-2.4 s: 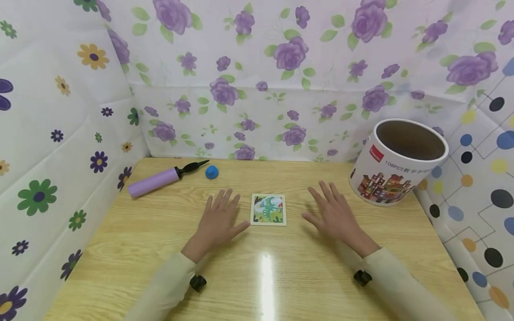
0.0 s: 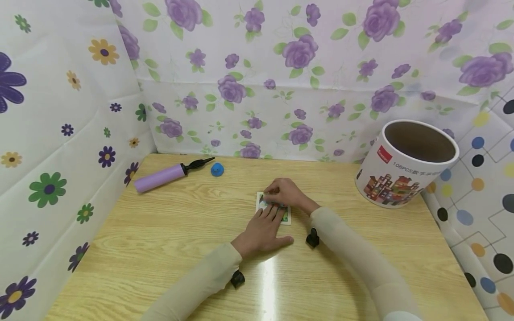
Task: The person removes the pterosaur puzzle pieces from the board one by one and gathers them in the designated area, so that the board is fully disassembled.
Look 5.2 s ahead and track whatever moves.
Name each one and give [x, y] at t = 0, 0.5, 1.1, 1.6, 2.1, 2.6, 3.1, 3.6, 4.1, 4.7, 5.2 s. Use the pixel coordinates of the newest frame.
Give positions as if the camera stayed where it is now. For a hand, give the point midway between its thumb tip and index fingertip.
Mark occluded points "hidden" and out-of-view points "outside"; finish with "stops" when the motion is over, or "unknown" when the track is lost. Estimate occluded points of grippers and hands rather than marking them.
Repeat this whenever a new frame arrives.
brown and white corner puzzle piece: [264, 199] [264, 198] [264, 197] [266, 196] [265, 197] [279, 192] [296, 193] [302, 199] stops
right hand: [261, 194] [260, 197] [260, 196] [260, 196] [260, 192] [277, 186] [293, 185] [298, 191] [299, 193] [299, 192] [294, 190]

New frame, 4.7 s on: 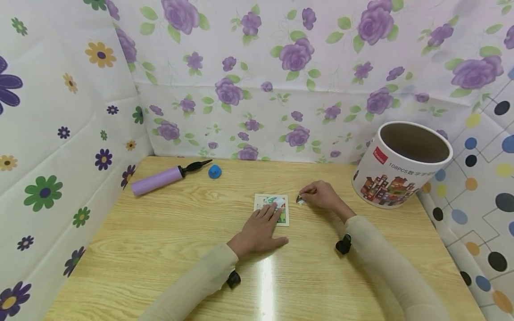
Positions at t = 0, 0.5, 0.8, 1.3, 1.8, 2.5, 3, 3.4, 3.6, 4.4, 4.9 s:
white puzzle piece with teal pterosaur head: [271, 201] [271, 201] [271, 201] [271, 201] [271, 201] [271, 200] [270, 200] [270, 201] [271, 201] [295, 198] [310, 198]
right hand: [297, 193] [292, 192] [282, 192] [267, 194] [261, 199] [261, 200] [265, 195] [267, 195] [267, 195] [291, 192] [306, 191]

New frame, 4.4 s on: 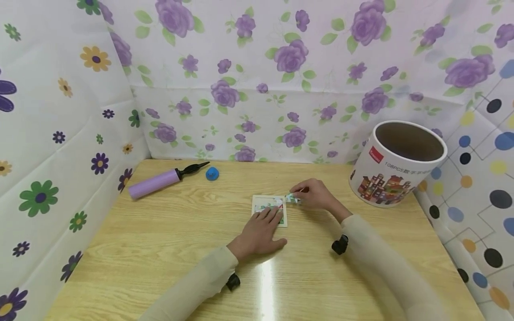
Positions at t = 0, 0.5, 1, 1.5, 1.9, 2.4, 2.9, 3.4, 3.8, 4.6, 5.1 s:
white puzzle piece with teal pterosaur head: [292, 199] [308, 198] [311, 200] stops
pale blue-white corner puzzle piece: [279, 202] [279, 202] [279, 202] [279, 202] [279, 202] [279, 202] [279, 202] [278, 202] [278, 203] [281, 201] [301, 199]
right hand: [288, 192] [303, 192] [307, 195] [307, 195] [304, 192] [284, 195] [273, 197] [271, 201] [272, 202] [278, 196] [297, 192]

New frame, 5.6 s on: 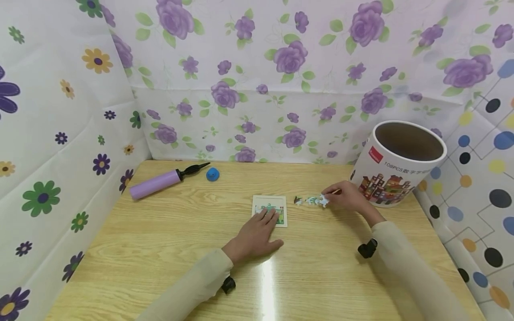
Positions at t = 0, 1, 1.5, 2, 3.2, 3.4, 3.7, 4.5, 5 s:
right hand: [319, 194] [322, 196] [308, 192] [289, 192] [257, 202] [255, 203] [253, 205] [254, 204] [255, 199]

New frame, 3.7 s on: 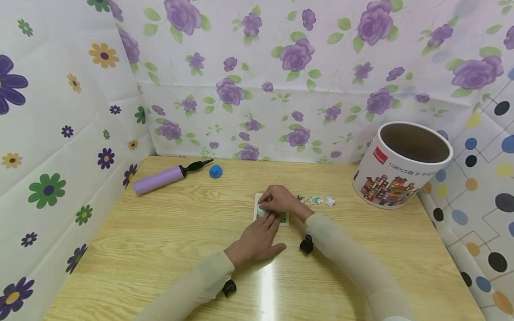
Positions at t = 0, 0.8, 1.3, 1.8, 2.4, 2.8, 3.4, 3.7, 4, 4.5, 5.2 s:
pale blue edge puzzle piece: [262, 210] [262, 210] [264, 205] [281, 201] [297, 206] [301, 211] stops
right hand: [256, 203] [256, 202] [258, 198] [275, 195] [292, 199] [295, 205] [296, 207] [296, 204] [293, 202] [281, 201] [269, 202]

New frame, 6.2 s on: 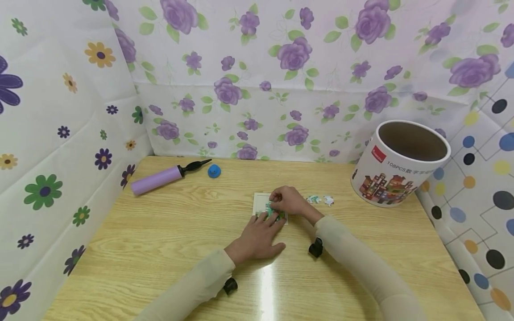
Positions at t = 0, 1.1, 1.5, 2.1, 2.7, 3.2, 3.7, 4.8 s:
teal pterosaur body puzzle piece: [271, 209] [270, 208] [272, 206] [294, 202] [313, 208] [315, 212] stops
right hand: [267, 202] [267, 201] [268, 198] [292, 194] [310, 201] [311, 205] [310, 206] [287, 198]

